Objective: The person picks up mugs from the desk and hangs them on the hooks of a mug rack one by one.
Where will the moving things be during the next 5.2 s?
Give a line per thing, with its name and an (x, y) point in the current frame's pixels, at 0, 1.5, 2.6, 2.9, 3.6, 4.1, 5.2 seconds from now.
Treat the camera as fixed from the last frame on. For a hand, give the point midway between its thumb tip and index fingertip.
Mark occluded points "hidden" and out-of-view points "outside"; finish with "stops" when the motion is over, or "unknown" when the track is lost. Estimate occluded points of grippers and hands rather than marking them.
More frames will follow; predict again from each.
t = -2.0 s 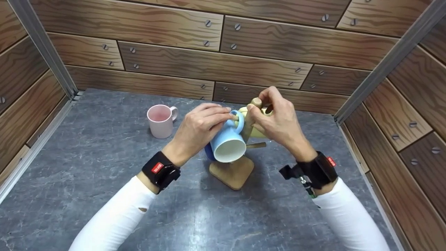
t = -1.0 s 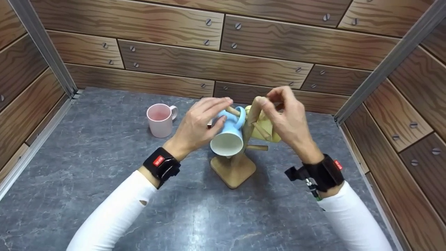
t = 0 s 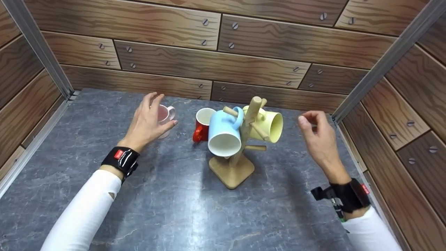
pink mug: (164, 119) (165, 118) (164, 117) (170, 118) (189, 115) hidden (246, 153)
left hand: (178, 113) (171, 115) (169, 113) (173, 113) (179, 105) (198, 111) (244, 142)
right hand: (306, 121) (304, 147) (301, 147) (302, 147) (305, 142) (307, 135) (281, 134)

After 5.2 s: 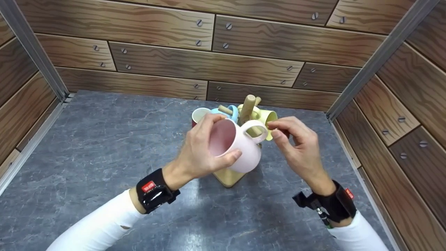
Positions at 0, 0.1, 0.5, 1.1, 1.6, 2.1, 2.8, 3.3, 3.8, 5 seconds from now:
pink mug: (236, 145) (238, 147) (243, 151) (246, 149) (246, 149) (245, 148) (244, 148) (244, 150) (248, 153) (229, 139)
left hand: (239, 140) (241, 142) (246, 146) (251, 145) (249, 145) (247, 145) (246, 147) (243, 147) (212, 136) (221, 116)
right hand: (275, 131) (275, 132) (275, 136) (274, 135) (272, 133) (270, 132) (268, 131) (267, 130) (267, 127) (266, 105)

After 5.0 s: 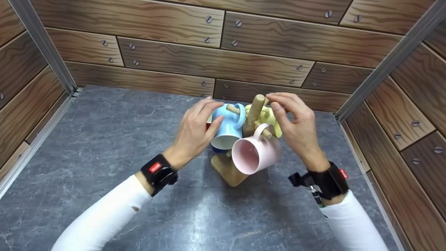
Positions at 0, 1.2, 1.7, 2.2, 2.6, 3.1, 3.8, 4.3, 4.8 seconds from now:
red mug with white interior: (209, 126) (209, 126) (209, 126) (209, 126) (209, 126) (209, 126) (209, 126) (220, 116) (222, 115)
left hand: (229, 115) (240, 100) (244, 95) (251, 94) (245, 94) (212, 107) (217, 117) (220, 115) (221, 116)
right hand: (276, 105) (264, 101) (264, 99) (268, 99) (269, 98) (287, 104) (311, 125) (309, 137) (306, 144)

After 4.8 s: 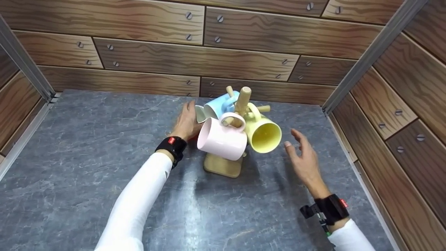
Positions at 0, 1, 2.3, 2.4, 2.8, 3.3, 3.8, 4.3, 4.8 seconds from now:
red mug with white interior: (199, 120) (188, 134) (212, 190) (214, 190) (221, 192) (235, 189) (247, 186) (257, 176) (255, 170)
left hand: (208, 115) (203, 125) (228, 174) (231, 175) (238, 178) (232, 179) (232, 188) (241, 174) (240, 159)
right hand: (294, 139) (288, 143) (236, 176) (233, 177) (230, 178) (241, 178) (257, 175) (267, 166) (268, 159)

